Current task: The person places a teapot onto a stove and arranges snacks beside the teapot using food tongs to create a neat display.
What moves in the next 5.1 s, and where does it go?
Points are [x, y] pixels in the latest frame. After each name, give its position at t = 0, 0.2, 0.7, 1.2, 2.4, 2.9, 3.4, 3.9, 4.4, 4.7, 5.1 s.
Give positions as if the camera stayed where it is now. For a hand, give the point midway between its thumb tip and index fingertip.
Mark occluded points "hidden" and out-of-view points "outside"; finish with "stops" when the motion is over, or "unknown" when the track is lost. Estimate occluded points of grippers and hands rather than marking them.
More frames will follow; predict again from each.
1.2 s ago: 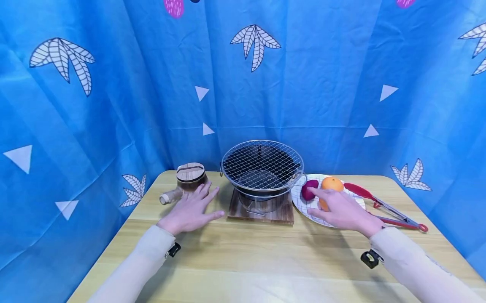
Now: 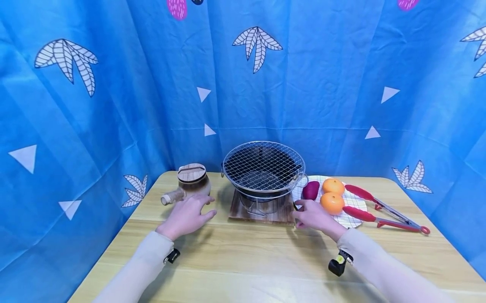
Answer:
left hand: [212, 206] [212, 206] [212, 204] [204, 197] [178, 186] [175, 186] [175, 187] [176, 194] stops

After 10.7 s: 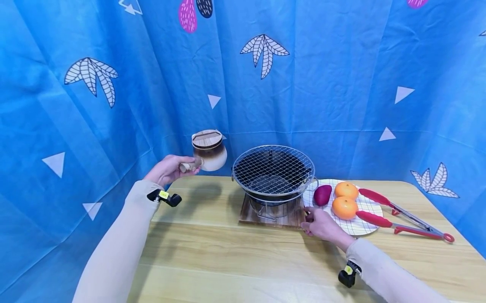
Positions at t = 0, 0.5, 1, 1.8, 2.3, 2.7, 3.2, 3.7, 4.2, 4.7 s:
brown and cream ceramic teapot with side handle: [209, 151] [211, 145] [218, 139] [235, 135] [245, 135] [252, 138] [257, 140] [261, 142] stops
left hand: [192, 160] [195, 154] [201, 148] [217, 143] [226, 143] [233, 145] [237, 145] [241, 147] stops

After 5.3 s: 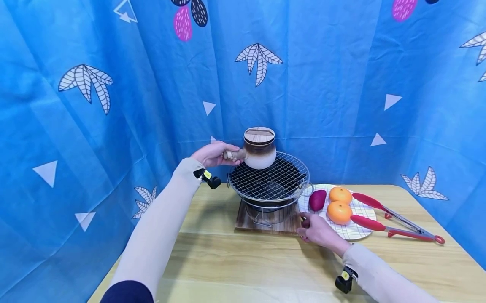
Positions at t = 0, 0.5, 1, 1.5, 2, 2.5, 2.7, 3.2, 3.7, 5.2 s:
left hand: [237, 151] [237, 150] [233, 147] [225, 145] [215, 152] [210, 162] [210, 165] [209, 172] [208, 179] [221, 202]

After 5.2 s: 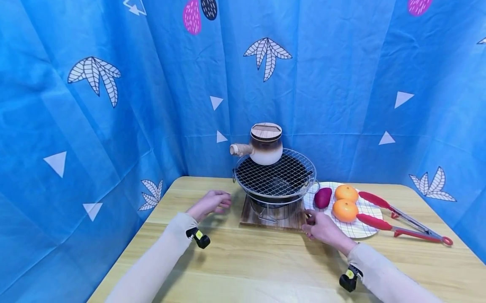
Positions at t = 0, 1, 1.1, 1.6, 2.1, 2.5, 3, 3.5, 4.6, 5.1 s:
left hand: [227, 198] [239, 209] [239, 208] [242, 210] stops
right hand: [301, 221] [301, 221] [301, 221] [301, 220] [301, 220] [301, 220] [302, 222] [303, 227] [338, 216] [358, 213]

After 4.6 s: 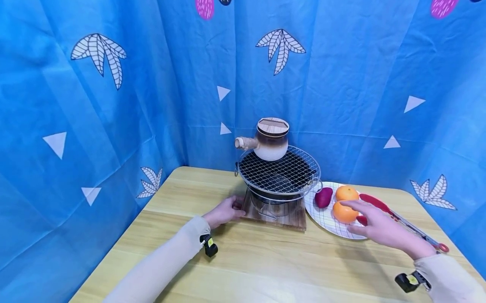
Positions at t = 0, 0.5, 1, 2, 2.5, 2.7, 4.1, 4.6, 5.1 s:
right hand: [340, 217] [359, 215] [373, 216] [390, 223] [393, 224] [395, 225] [398, 227] stops

